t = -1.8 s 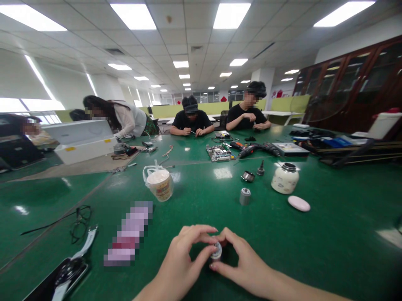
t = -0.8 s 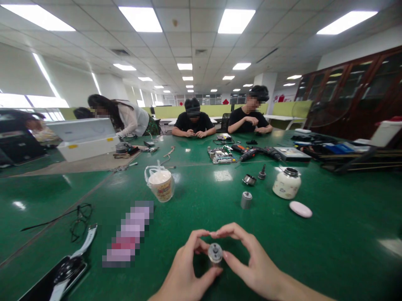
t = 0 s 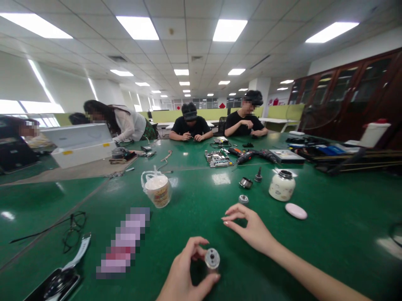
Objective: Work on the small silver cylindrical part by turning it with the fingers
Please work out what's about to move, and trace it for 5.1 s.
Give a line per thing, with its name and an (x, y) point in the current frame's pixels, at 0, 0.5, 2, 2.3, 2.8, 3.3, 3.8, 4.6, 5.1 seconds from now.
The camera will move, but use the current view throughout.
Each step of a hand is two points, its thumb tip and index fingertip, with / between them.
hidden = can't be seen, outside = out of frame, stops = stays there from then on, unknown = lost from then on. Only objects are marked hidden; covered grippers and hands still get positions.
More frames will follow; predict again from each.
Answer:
left hand: (211, 274)/(210, 246) (211, 275)/(210, 248) (213, 268)/(217, 255) (204, 238)/(211, 233) (191, 238)/(192, 223) (209, 253)/(211, 236) (212, 272)/(204, 231) (215, 275)/(216, 253) (215, 274)/(216, 252)
right hand: (224, 224)/(225, 219) (223, 231)/(221, 230) (218, 279)/(207, 256) (215, 277)/(208, 261) (215, 278)/(209, 262) (214, 275)/(208, 261) (229, 268)/(217, 244) (218, 235)/(220, 233) (226, 231)/(225, 225)

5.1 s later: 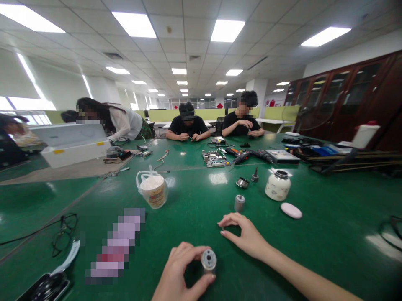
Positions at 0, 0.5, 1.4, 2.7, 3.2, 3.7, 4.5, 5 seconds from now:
left hand: (210, 276)/(212, 253) (210, 275)/(211, 253) (207, 261)/(211, 254) (204, 252)/(208, 249) (211, 256)/(217, 257) (207, 256)/(210, 232) (181, 236)/(178, 212) (207, 254)/(204, 231)
right hand: (222, 231)/(221, 226) (208, 255)/(210, 253) (212, 283)/(207, 257) (211, 279)/(206, 259) (211, 279)/(205, 260) (211, 278)/(206, 261) stops

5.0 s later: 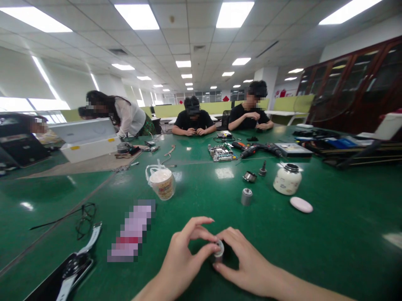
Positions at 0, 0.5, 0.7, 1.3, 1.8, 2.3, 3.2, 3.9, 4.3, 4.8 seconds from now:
left hand: (215, 243)/(212, 221) (215, 248)/(219, 224) (215, 247)/(214, 218) (191, 223)/(189, 214) (214, 242)/(214, 226) (215, 247)/(218, 231) (216, 263)/(213, 229) (217, 263)/(219, 241) stops
right hand: (219, 265)/(215, 251) (219, 265)/(214, 251) (220, 266)/(215, 252) (221, 268)/(214, 253) (220, 266)/(213, 250) (219, 266)/(213, 250) (221, 247)/(219, 236) (230, 222)/(230, 217) (221, 230)/(223, 224) (229, 227)/(234, 234)

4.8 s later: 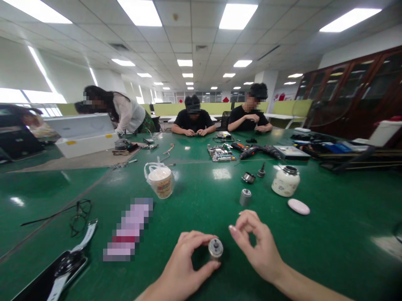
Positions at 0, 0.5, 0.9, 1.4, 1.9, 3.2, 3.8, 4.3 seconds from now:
right hand: (228, 226)/(233, 234) (217, 239)/(220, 230) (229, 219)/(231, 212) (219, 235)/(220, 231) (222, 230)/(227, 223) (214, 242)/(220, 250) (218, 242)/(220, 241) (230, 212)/(237, 217)

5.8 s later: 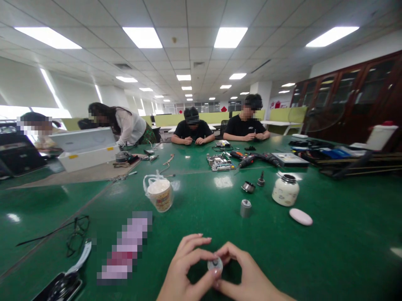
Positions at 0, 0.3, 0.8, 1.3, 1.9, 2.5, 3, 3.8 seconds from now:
left hand: (214, 270)/(218, 261) (216, 264)/(219, 264) (186, 236)/(189, 229) (211, 256)/(216, 254) (213, 268)/(218, 239) (213, 263)/(213, 233) (209, 249)/(203, 228) (186, 241)/(184, 222)

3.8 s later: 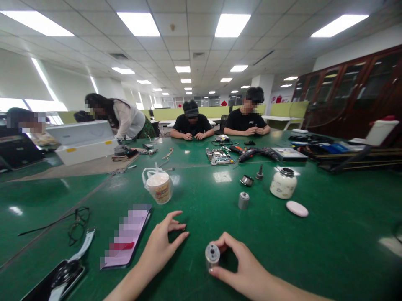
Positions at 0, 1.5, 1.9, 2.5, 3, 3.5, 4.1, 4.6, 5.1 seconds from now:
left hand: (185, 230)/(183, 213) (213, 267)/(209, 230) (214, 266)/(217, 244) (215, 266)/(218, 242) (215, 266)/(218, 243) (214, 268)/(216, 240) (207, 241)/(211, 239) (186, 225)/(188, 220) (213, 250)/(221, 249)
right hand: (213, 272)/(214, 256) (220, 250)/(206, 242) (217, 250)/(215, 245) (227, 223)/(227, 222) (215, 241)/(219, 242) (226, 233)/(229, 231) (211, 269)/(212, 255) stops

